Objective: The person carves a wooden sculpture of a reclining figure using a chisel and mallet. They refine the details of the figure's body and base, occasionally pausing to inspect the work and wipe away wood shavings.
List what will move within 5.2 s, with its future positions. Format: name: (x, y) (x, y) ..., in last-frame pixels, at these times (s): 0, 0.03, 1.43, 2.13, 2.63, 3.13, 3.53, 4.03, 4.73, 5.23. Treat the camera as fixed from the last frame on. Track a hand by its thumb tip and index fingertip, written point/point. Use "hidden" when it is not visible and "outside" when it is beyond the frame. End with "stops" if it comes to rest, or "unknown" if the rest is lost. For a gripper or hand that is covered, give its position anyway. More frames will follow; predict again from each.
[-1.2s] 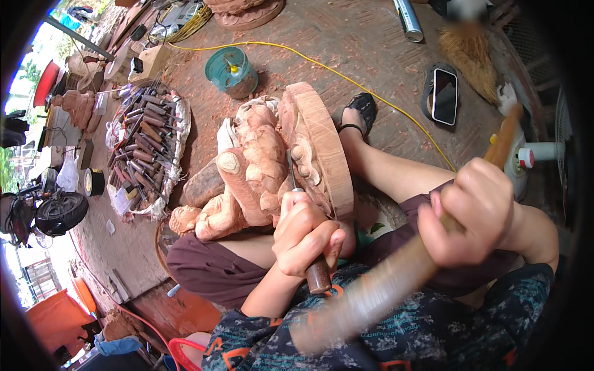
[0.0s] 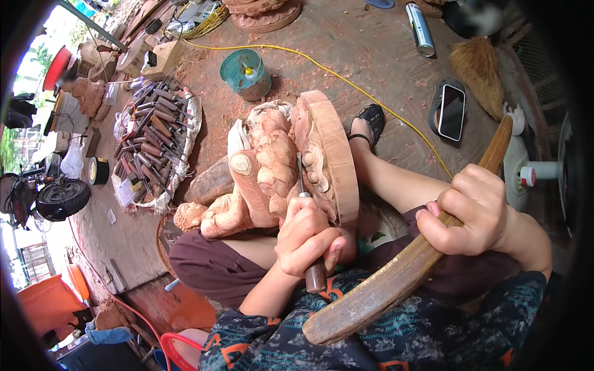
long flat wooden mallet: (408, 264) (408, 266) (405, 265) (404, 262) (423, 239) (440, 254) (428, 215) (436, 207) (434, 249) (438, 250)
chisel with brown wooden handle: (309, 227) (309, 227) (300, 225) (293, 220) (322, 213) (317, 222) (326, 206) (321, 198) (313, 231) (320, 232)
left hand: (348, 237)/(340, 233) (348, 236)/(340, 233) (343, 227)/(333, 226) (337, 224)/(325, 219) (369, 212)/(353, 210) (358, 211)/(348, 211) (364, 189)/(356, 194) (365, 186)/(353, 188) (361, 252)/(346, 243) (370, 259)/(355, 248)
right hand: (439, 209)/(428, 218) (438, 209)/(427, 219) (432, 218)/(422, 211) (441, 207)/(435, 202) (447, 201)/(446, 196) (444, 205)/(446, 204) (451, 193)/(454, 176) (449, 190)/(454, 166) (440, 205)/(436, 198) (443, 196)/(441, 191)

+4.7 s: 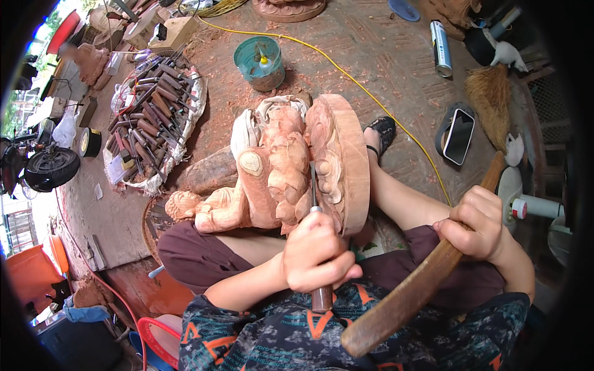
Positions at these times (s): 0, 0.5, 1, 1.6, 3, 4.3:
long flat wooden mallet: (432, 272) (436, 274) (509, 139) (516, 142) (451, 149) (494, 119)
chisel with brown wooden handle: (318, 241) (325, 243) (365, 91) (368, 97) (161, 107) hidden
left hand: (364, 267)/(351, 258) (371, 275)/(359, 264) (438, 78)/(420, 63) (414, 77)/(400, 76) (166, 110)/(158, 98) (153, 95)/(169, 67)
right hand: (443, 230)/(443, 225) (448, 223)/(450, 220) (464, 182)/(474, 147) (464, 188)/(475, 150) (446, 191)/(452, 152) (454, 190)/(465, 146)

